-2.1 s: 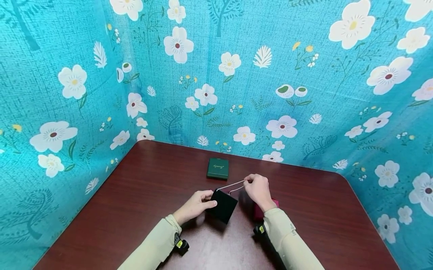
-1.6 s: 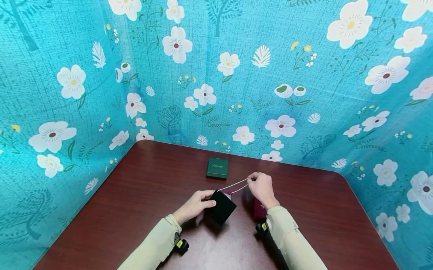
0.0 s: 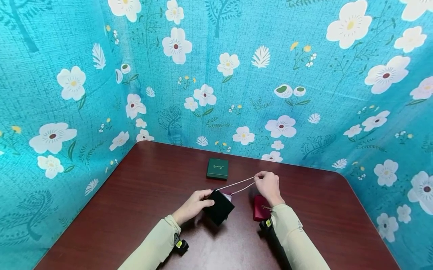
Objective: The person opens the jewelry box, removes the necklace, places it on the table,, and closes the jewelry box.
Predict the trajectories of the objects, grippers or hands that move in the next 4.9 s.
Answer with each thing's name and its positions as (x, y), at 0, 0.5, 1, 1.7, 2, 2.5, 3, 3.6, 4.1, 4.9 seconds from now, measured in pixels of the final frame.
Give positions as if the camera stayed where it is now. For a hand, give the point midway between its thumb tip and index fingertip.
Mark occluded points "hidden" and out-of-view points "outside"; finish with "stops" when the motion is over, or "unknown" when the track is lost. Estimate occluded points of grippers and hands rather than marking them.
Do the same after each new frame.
thin chain necklace: (239, 185) (243, 187) (243, 186) (244, 184) (244, 184) (247, 184) (265, 183) (268, 181) (270, 177) (276, 155)
right hand: (260, 177) (262, 177) (265, 177) (272, 178) (274, 177) (277, 174) (277, 174) (283, 166) (284, 158) (288, 139)

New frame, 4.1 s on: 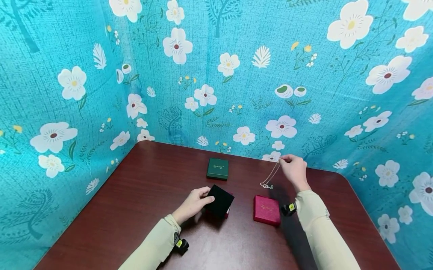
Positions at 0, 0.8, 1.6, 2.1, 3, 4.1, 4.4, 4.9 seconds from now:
thin chain necklace: (270, 178) (276, 156) (251, 189) (260, 185) stops
left hand: (217, 200) (216, 197) (214, 197) (216, 192) (218, 192) (221, 193) (221, 193) (217, 190)
right hand: (284, 159) (288, 140) (255, 184) (246, 204) (244, 208) (231, 191) stops

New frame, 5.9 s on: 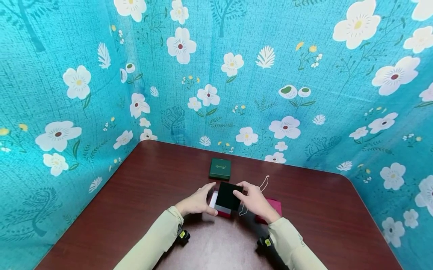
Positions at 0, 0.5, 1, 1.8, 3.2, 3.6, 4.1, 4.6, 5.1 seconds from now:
black velvet insert pad: (229, 196) (229, 197) (229, 197) (225, 199) (223, 201) stops
right hand: (237, 190) (237, 192) (237, 191) (231, 193) stops

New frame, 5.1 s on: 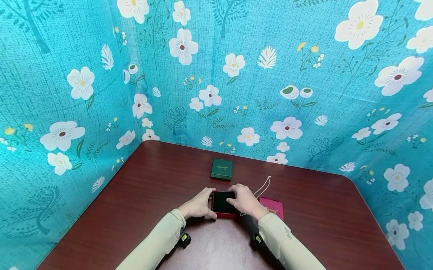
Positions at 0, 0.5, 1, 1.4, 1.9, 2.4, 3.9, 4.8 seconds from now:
right hand: (231, 196) (231, 197) (231, 198) (232, 200) (231, 203) (231, 205) (265, 207) (272, 213)

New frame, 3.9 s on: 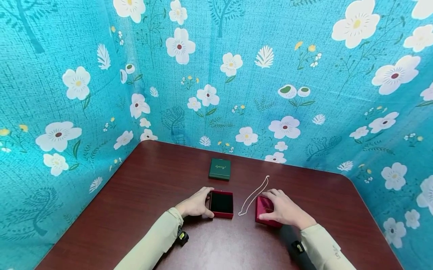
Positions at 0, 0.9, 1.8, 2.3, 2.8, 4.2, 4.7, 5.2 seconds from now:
red jewelry box lid: (269, 210) (267, 210) (261, 205) (251, 200) (241, 198) (225, 201) (223, 201) (221, 201)
red jewelry box base: (221, 206) (221, 207) (222, 207) (221, 207) (221, 207) (218, 214) stops
right hand: (264, 206) (271, 213) (267, 209) (257, 204) (246, 202) (229, 203) stops

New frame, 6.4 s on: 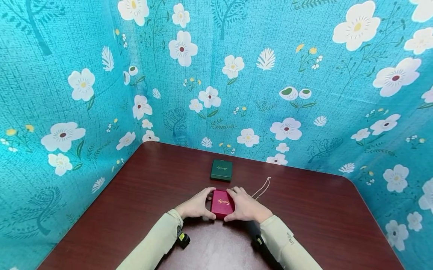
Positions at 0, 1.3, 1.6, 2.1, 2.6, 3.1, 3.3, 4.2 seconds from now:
right hand: (229, 205) (232, 207) (232, 207) (232, 207) (231, 207) (232, 207) (232, 207) (242, 203)

